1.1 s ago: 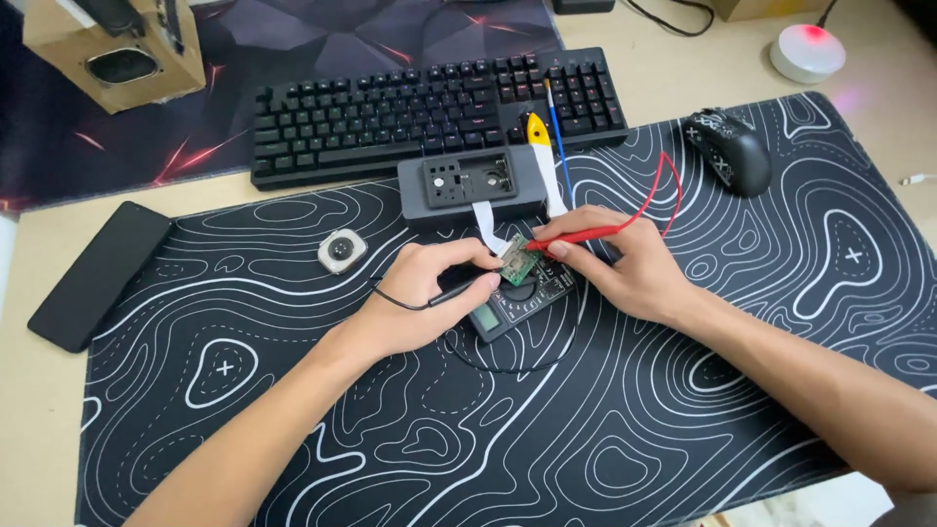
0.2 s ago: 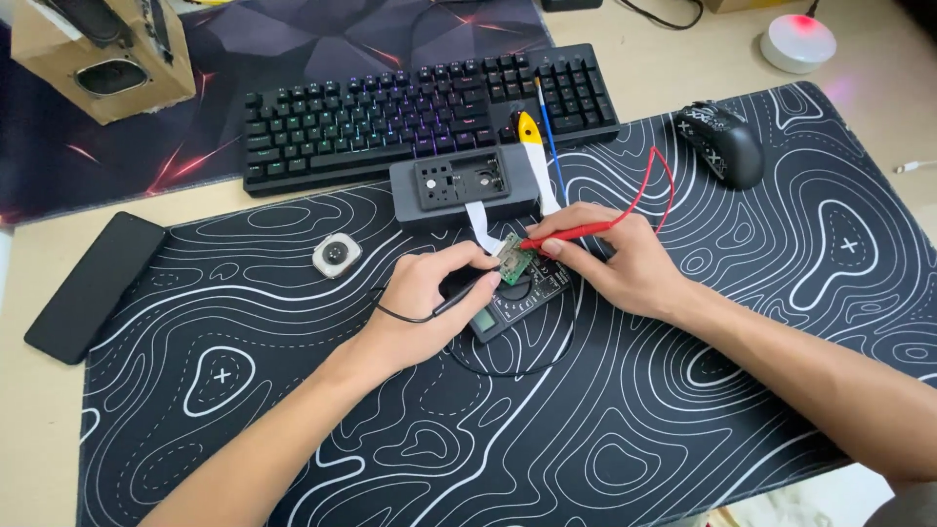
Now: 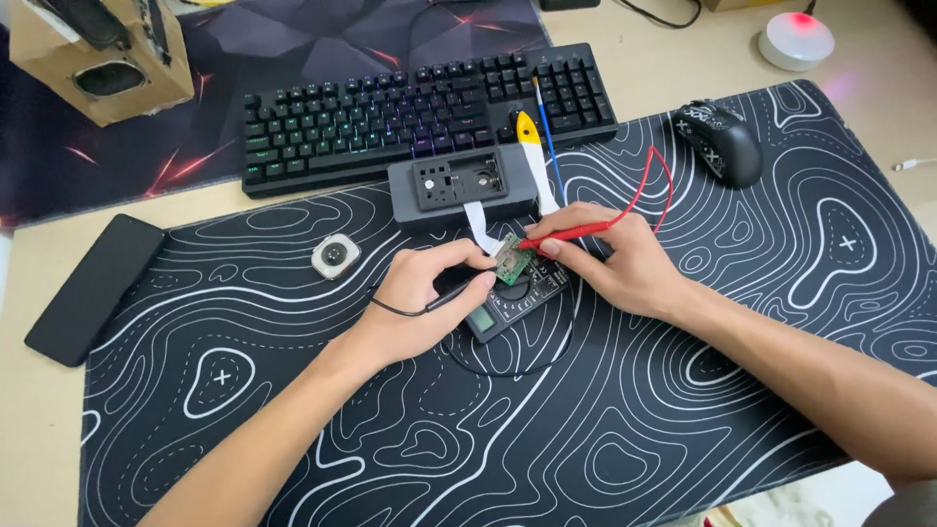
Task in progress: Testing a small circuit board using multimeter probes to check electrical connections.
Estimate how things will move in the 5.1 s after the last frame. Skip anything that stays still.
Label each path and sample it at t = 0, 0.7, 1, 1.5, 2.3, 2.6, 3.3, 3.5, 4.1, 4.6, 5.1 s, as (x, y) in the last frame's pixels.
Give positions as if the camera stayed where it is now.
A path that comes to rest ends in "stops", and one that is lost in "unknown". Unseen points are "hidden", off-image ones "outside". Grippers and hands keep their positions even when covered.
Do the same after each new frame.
black multimeter probe: (455, 291) (454, 290) (457, 294) (456, 290) (458, 291) (457, 289) (459, 294) (465, 301) stops

